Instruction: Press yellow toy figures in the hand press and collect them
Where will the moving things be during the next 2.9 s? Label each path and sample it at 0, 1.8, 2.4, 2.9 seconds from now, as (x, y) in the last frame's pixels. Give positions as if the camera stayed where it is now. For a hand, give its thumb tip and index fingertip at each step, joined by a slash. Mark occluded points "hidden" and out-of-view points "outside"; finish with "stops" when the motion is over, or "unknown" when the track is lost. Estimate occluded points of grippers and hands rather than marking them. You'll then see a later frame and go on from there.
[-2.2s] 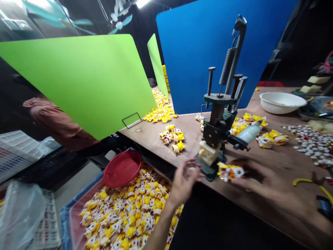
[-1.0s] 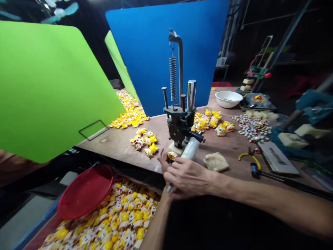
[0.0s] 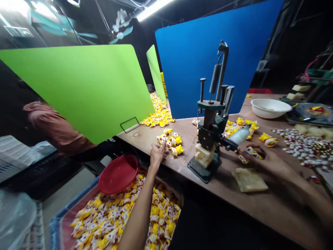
hand press lever with white grip: (239, 136) (246, 126) (240, 137) (240, 137)
yellow and white toy figure: (254, 152) (196, 156) (161, 143) hidden
yellow and white toy figure: (268, 140) hidden hidden (249, 172)
left hand: (166, 141)/(161, 146) (206, 160)/(198, 154) (162, 139)/(161, 144) (179, 156)/(177, 153)
right hand: (244, 153)/(247, 148) (263, 94)/(243, 110) unknown

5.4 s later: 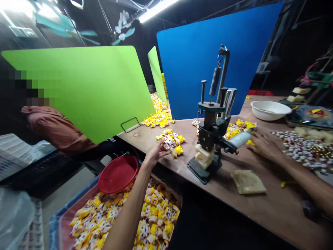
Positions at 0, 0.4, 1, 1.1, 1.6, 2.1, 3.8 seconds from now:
hand press lever with white grip: (240, 139) (240, 139) (240, 139) (240, 139) (240, 139) (223, 158) (239, 140)
yellow and white toy figure: (251, 142) (260, 157) (202, 171) (194, 162) (202, 159) (198, 160) hidden
left hand: (167, 139)/(169, 143) (168, 143)/(168, 147) (196, 170)/(190, 164) (196, 168)/(188, 160) (207, 168)/(198, 155) (201, 164)/(202, 168) (156, 152)/(157, 154)
right hand: (248, 142)/(248, 140) (262, 160)/(258, 155) (215, 175)/(209, 164) (223, 171)/(218, 165) (255, 143)/(248, 145) (236, 135)/(220, 154) unknown

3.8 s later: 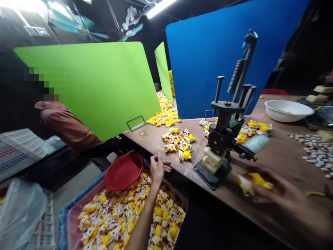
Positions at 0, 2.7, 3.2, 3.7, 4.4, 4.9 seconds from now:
yellow and white toy figure: hidden (164, 149) (171, 147) hidden hidden hidden
yellow and white toy figure: hidden (267, 150) (262, 157) (223, 182) (208, 163) (207, 164)
left hand: (162, 152)/(162, 154) (161, 148)/(165, 149) (170, 130)/(168, 135) (220, 196)/(207, 174) (212, 169)/(205, 164) (220, 168)/(199, 154)

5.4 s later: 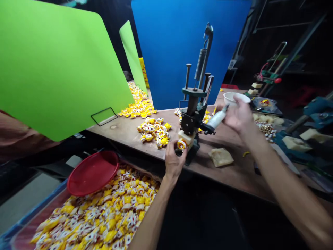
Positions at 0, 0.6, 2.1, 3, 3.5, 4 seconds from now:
yellow and white toy figure: (182, 144) (182, 158) hidden hidden hidden hidden
yellow and white toy figure: hidden hidden (224, 122) (182, 143) stops
left hand: (185, 147)/(178, 142) (178, 163)/(176, 155) (189, 166)/(180, 154) (182, 152)/(177, 144) (189, 150)/(172, 141) (185, 149)/(178, 142)
right hand: (233, 93)/(222, 104) (184, 160)/(181, 149) (222, 125)/(220, 124) (211, 146)/(208, 148) (242, 80)/(218, 95) (237, 84)/(223, 98)

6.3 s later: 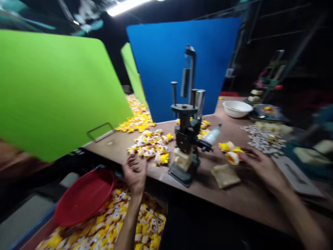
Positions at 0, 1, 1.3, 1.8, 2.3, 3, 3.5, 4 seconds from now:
hand press lever with white grip: (211, 137) (211, 137) (214, 130) (207, 150) (215, 136) (213, 136) stops
yellow and white toy figure: hidden (181, 162) (179, 164) (181, 165) (181, 163) (194, 183) (171, 174) (147, 151)
left hand: (153, 160)/(140, 154) (187, 165)/(178, 161) (187, 167)/(177, 163) (189, 172)/(173, 160) (185, 168)/(178, 162) (188, 188)/(186, 174) (172, 183)/(165, 170) (153, 145)/(146, 139)

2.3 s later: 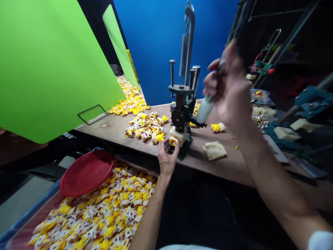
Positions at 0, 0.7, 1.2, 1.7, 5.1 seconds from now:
yellow and white toy figure: (174, 141) (185, 155) (165, 150) (142, 132) hidden
left hand: (178, 145)/(171, 141) (180, 159)/(178, 149) (166, 157)/(159, 147) (148, 126)/(140, 121) (120, 130)/(118, 132)
right hand: (217, 76)/(205, 88) (187, 153)/(184, 149) unknown

